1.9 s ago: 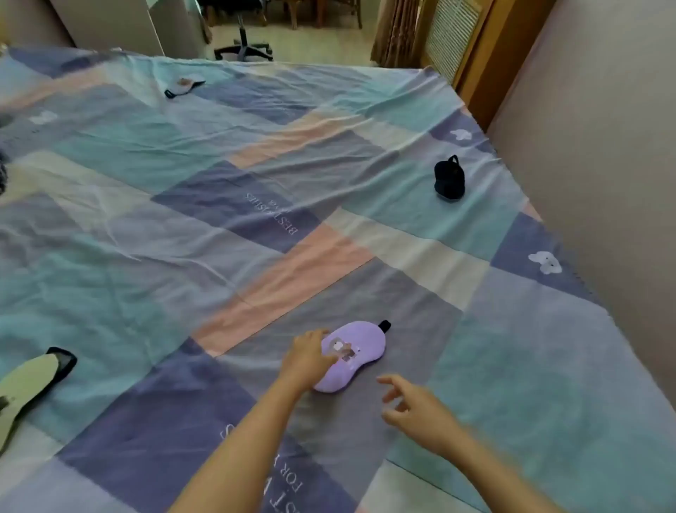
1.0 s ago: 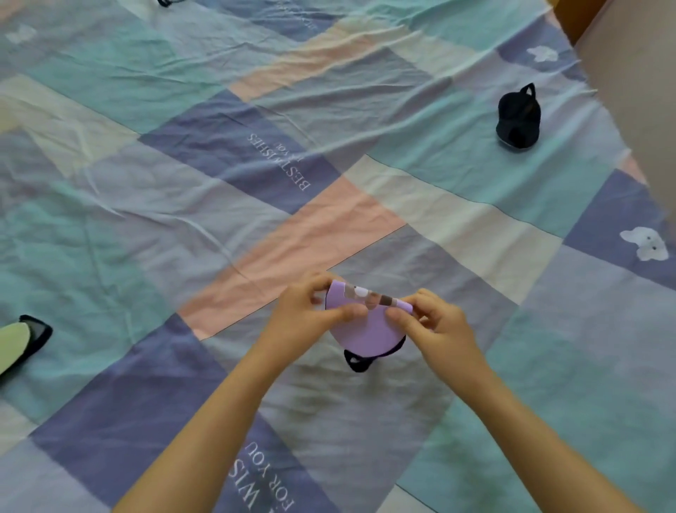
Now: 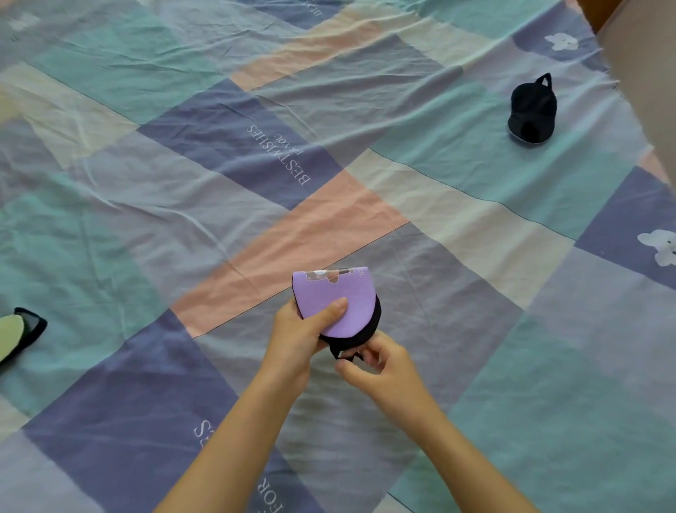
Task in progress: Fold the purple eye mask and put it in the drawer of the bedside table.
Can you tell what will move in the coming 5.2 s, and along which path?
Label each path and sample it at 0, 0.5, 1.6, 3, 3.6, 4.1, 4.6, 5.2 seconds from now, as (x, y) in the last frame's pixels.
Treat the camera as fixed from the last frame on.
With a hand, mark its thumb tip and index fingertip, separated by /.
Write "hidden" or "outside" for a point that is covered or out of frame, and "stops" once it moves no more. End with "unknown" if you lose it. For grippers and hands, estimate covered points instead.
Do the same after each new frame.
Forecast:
purple eye mask with bear print: (336, 305) (300, 300) (347, 327) (367, 337) (244, 328) outside outside outside
left hand: (345, 303)/(338, 286) (311, 298)/(301, 287) (357, 332)/(347, 308) (329, 310)/(348, 311) (67, 411)/(76, 394) outside unknown
right hand: (336, 364)/(344, 362) (426, 307)/(399, 315) (366, 365)/(387, 302) (348, 370)/(347, 323) (164, 436)/(133, 351) unknown

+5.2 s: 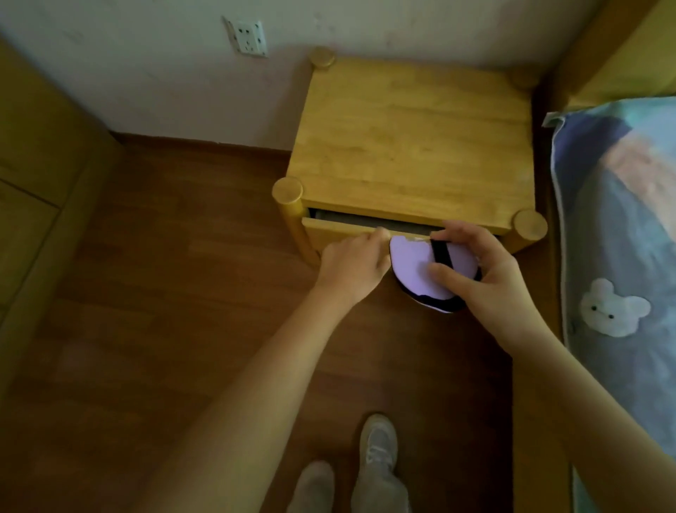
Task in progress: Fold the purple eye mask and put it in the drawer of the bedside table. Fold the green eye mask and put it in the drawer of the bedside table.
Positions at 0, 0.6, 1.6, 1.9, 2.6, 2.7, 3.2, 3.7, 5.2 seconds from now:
purple eye mask with bear print: (433, 272) (445, 260) (427, 263) (428, 257) (429, 251) stops
wooden bedside table drawer: (375, 233) (393, 257) (387, 289) (385, 287) (339, 242) stops
left hand: (386, 248)/(384, 230) (387, 220)/(377, 211) (385, 246)/(380, 238) (380, 244)/(380, 239) (644, 264)/(641, 256) outside outside outside outside
right hand: (428, 267)/(440, 225) (441, 238)/(452, 210) (428, 263)/(421, 250) (437, 246)/(431, 238) outside outside outside outside outside

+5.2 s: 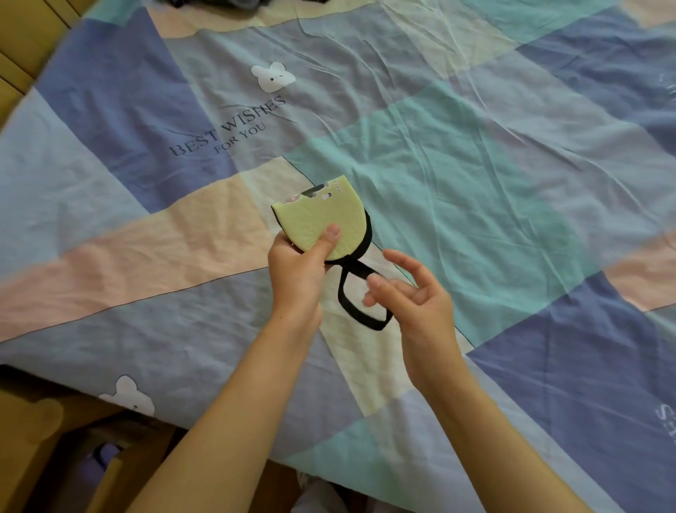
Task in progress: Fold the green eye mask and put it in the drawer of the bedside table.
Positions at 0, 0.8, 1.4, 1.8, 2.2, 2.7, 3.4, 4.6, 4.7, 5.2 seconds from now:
green eye mask: (322, 221) (306, 227) (367, 262) (363, 270) (328, 256) (380, 293) (390, 278) (294, 345) (261, 367) outside
left hand: (339, 227)/(322, 221) (321, 232)/(302, 226) (375, 272)/(358, 250) (375, 285)/(359, 252) (350, 267)/(327, 245) (389, 317)/(377, 262) (388, 276)/(400, 260) (308, 352)/(277, 299) (266, 377)/(234, 327) outside
right hand: (368, 277)/(381, 251) (458, 261)/(436, 236) (381, 310)/(465, 214) (368, 318)/(476, 196) (367, 339)/(484, 223) (359, 350)/(505, 217) (371, 324)/(432, 216) (311, 324)/(311, 292) (269, 367)/(254, 329) outside

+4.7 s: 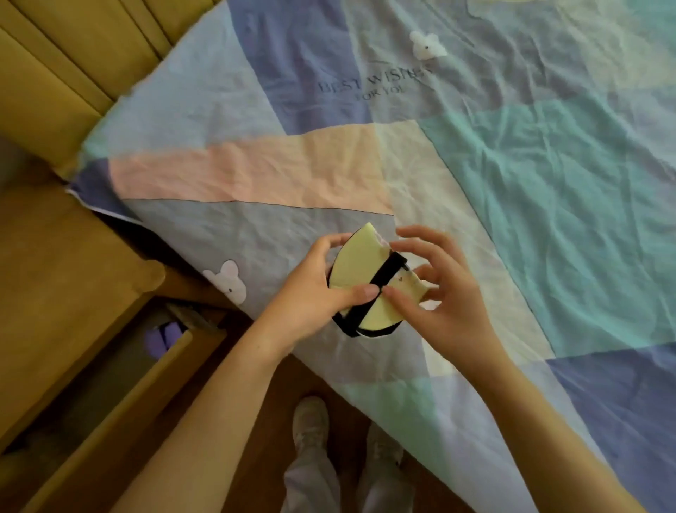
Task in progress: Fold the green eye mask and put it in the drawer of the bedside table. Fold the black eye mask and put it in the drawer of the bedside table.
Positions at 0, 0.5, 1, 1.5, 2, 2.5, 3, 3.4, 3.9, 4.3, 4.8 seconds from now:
purple eye mask with bear print: (164, 340) (164, 340) (164, 340) (164, 340) (169, 349) (153, 352) (118, 380) (118, 380) hidden hidden hidden
green eye mask: (375, 282) (155, 382) (105, 395) (130, 386) (144, 378) (122, 382) outside hidden hidden hidden hidden
left hand: (381, 291)/(361, 240) (137, 379)/(135, 360) (94, 411)/(87, 391) (113, 403)/(107, 382) (130, 397)/(118, 372) (112, 384)/(107, 368) outside unknown
right hand: (388, 282)/(391, 242) (153, 389)/(132, 368) (103, 393)/(108, 377) (135, 373)/(132, 353) (176, 353)/(169, 331) (147, 354)/(146, 329) outside unknown

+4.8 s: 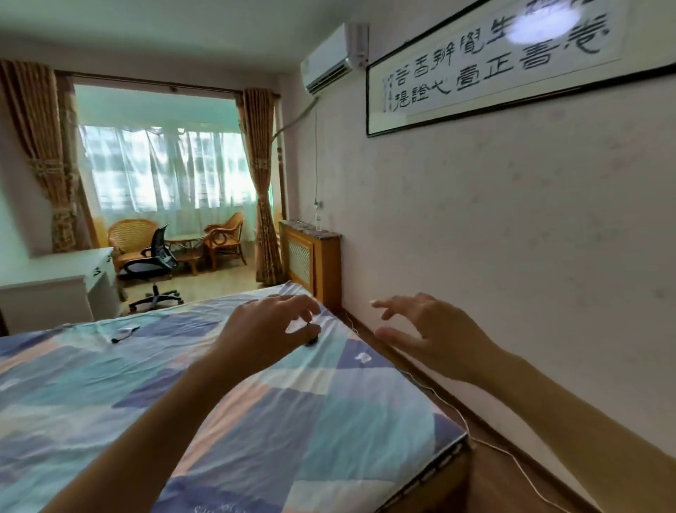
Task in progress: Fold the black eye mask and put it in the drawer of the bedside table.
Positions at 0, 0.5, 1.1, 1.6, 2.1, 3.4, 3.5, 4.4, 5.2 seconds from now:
left hand: (323, 325)/(324, 308) (463, 283)/(457, 274) (494, 246)/(489, 241) (459, 242)/(452, 239) (407, 237)/(403, 236) (314, 330)/(296, 332) (313, 334)/(297, 336) (309, 332)/(308, 334) (308, 336)/(304, 327)
right hand: (371, 327)/(366, 299) (513, 278)/(499, 262) (533, 238)/(522, 229) (489, 232)/(478, 229) (426, 229)/(417, 226) (315, 319)/(312, 324) (315, 323)/(312, 328) (307, 325)/(299, 325) (305, 325)/(310, 326)

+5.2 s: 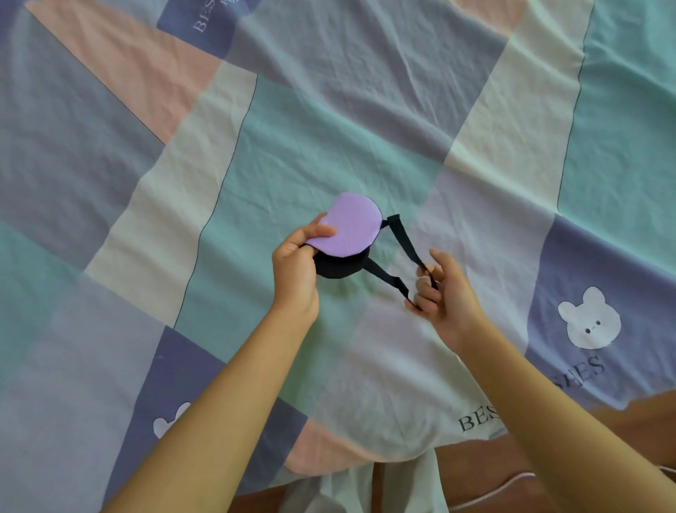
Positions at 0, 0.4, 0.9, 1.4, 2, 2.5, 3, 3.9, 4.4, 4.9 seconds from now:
black eye mask with purple reverse side: (346, 233) (372, 264) (334, 238) (340, 250) (328, 238) (369, 277) (384, 291) (393, 261) (415, 267) (412, 278)
left hand: (322, 254)/(335, 232) (347, 251)/(365, 241) (338, 231)/(326, 217) (343, 245)/(330, 248) (326, 232)/(312, 237) (378, 270)/(362, 264) (389, 274)/(385, 278) (383, 224)/(386, 223) (419, 240)/(417, 235) (417, 254)/(415, 240)
right hand: (427, 254)/(417, 275) (381, 254)/(390, 271) (414, 245)/(432, 294) (473, 216)/(432, 208) (430, 256)/(424, 219) (378, 301)/(393, 241) (376, 319)/(361, 289) (425, 274)/(410, 302) (440, 279)/(414, 272) (423, 266)/(414, 264)

